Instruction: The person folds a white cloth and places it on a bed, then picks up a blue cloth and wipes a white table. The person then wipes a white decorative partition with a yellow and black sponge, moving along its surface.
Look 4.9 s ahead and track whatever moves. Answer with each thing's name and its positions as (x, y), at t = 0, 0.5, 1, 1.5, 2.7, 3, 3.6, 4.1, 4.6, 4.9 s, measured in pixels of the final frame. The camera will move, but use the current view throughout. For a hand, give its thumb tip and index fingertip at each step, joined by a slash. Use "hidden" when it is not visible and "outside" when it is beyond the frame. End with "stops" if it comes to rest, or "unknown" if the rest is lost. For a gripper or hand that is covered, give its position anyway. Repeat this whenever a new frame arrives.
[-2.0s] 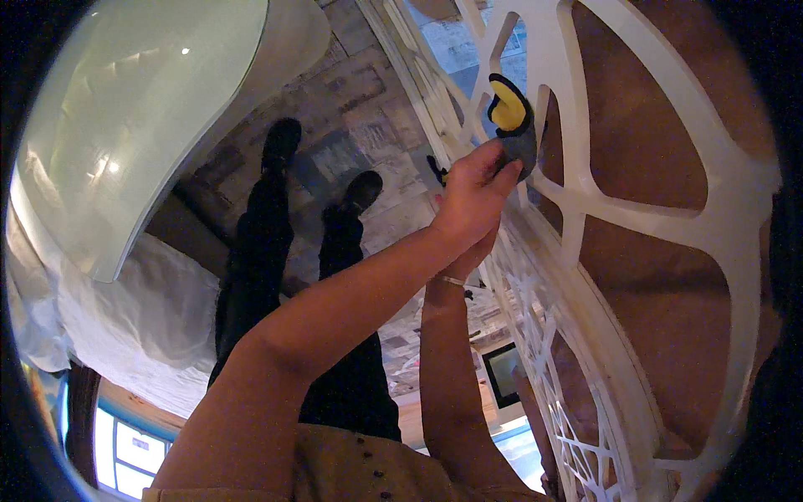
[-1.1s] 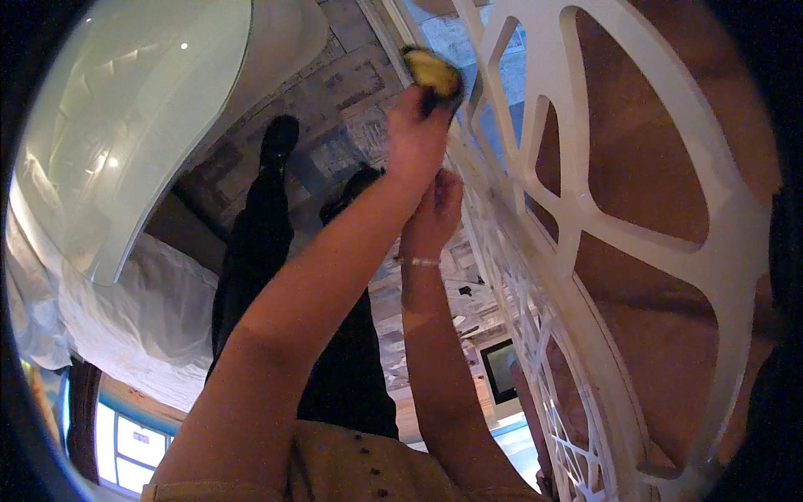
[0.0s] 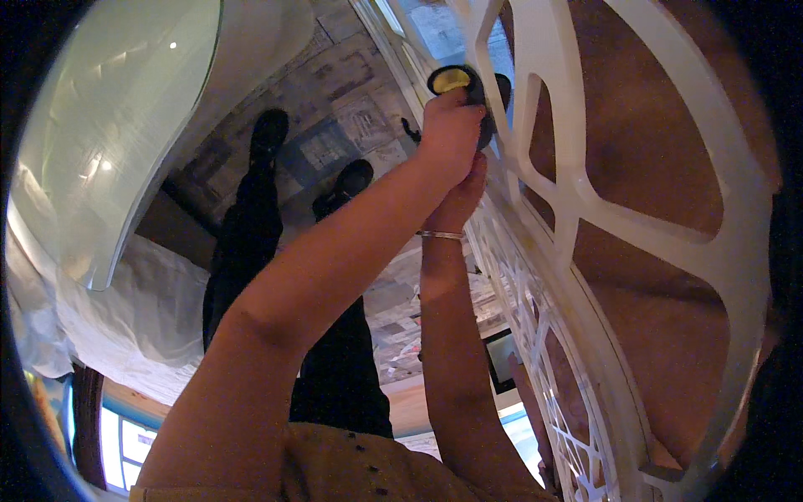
gray and yellow cleaning cloth: (468, 95) (492, 143) (514, 194) (527, 150) (559, 247) (622, 350) (608, 394) (636, 422) (633, 461) (604, 448)
left hand: (470, 123)/(478, 111) (490, 188)/(494, 172) (500, 214)/(502, 191) (507, 184)/(522, 161) (572, 267)/(569, 247) (624, 375)/(628, 343) (607, 418)/(628, 392) (607, 426)/(654, 421) (593, 450)/(630, 453) (555, 451)/(580, 454)
right hand: (450, 153)/(453, 147) (440, 214)/(440, 202) (434, 226)/(432, 210) (432, 225)/(437, 206) (501, 295)/(502, 286) (539, 374)/(558, 345) (566, 407)/(570, 405) (602, 417)/(602, 428) (608, 456)/(608, 469) (575, 453)/(571, 460)

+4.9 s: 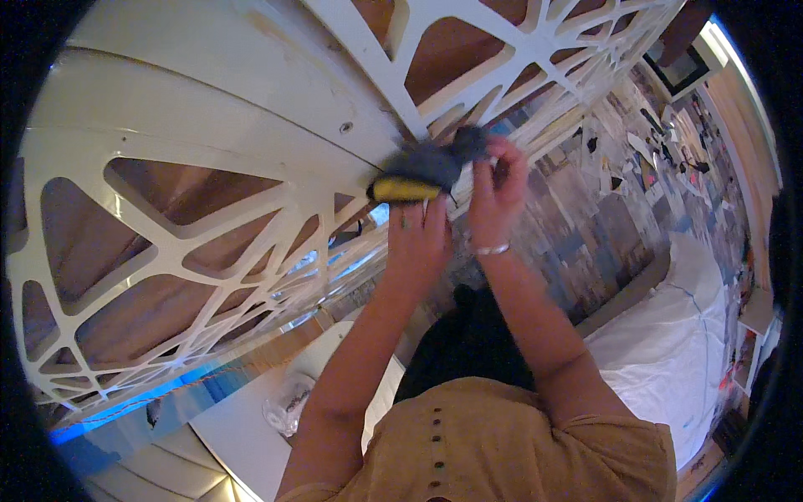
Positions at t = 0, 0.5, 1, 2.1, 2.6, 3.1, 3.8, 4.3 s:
gray and yellow cleaning cloth: (424, 168) (448, 125) (479, 93) (452, 137) (511, 96) (527, 78) (579, 63) (587, 48)
left hand: (444, 217)/(436, 193) (445, 174)/(442, 145) (461, 125)/(458, 82) (472, 156)/(464, 130) (509, 140)/(508, 103) (525, 105)/(510, 85) (569, 90)/(565, 76) (588, 96)/(587, 59)
right hand: (468, 164)/(486, 154) (451, 142)/(463, 123) (449, 129)/(459, 125) (473, 130)/(491, 111) (525, 100)/(528, 80) (548, 91)/(557, 75) (572, 77)/(573, 55) (583, 63)/(586, 42)

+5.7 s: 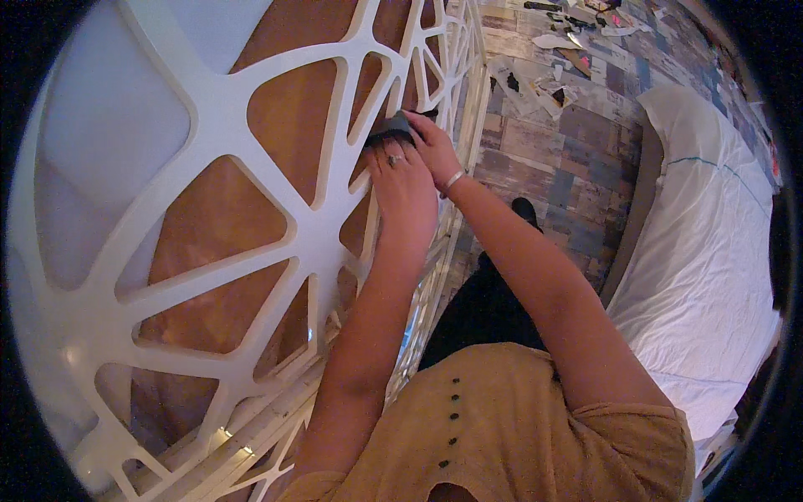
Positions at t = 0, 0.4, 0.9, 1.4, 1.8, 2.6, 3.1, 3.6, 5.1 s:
gray and yellow cleaning cloth: (395, 128) (407, 132) (422, 101) (415, 114) (407, 30) (413, 3) outside outside outside
left hand: (415, 162)/(400, 135) (424, 180)/(414, 148) (443, 135)/(426, 116) (435, 137)/(423, 129) (426, 59)/(407, 30) (433, 27)/outside (451, 9)/outside outside outside
right hand: (405, 129)/(401, 112) (418, 143)/(416, 121) (434, 99)/(430, 86) (434, 120)/(431, 109) (416, 37)/(414, 21) (428, 16)/outside outside outside outside

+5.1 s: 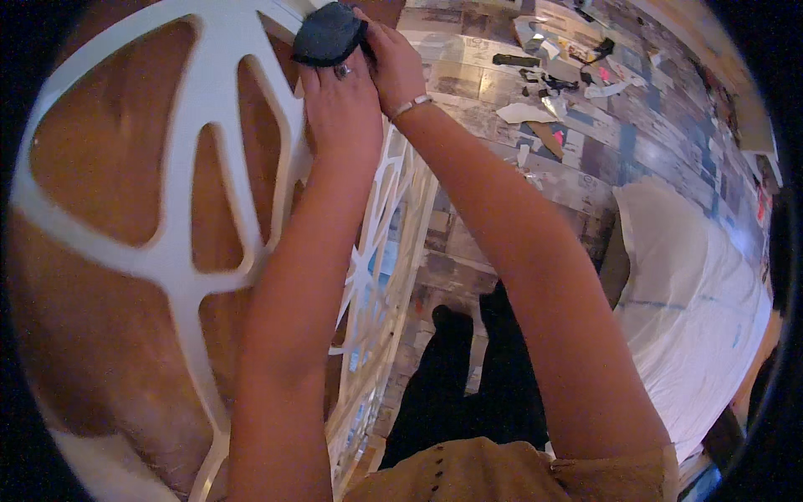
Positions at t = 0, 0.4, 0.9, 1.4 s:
gray and yellow cleaning cloth: (330, 35) (376, 101) (385, 110) (397, 118)
left hand: (360, 73)/(351, 34) (405, 133)/(389, 101) (404, 138)/(376, 119) (416, 144)/(409, 140)
right hand: (357, 48)/(358, 13) (394, 105)/(389, 75) (395, 127)/(385, 115) (398, 130)/(391, 117)

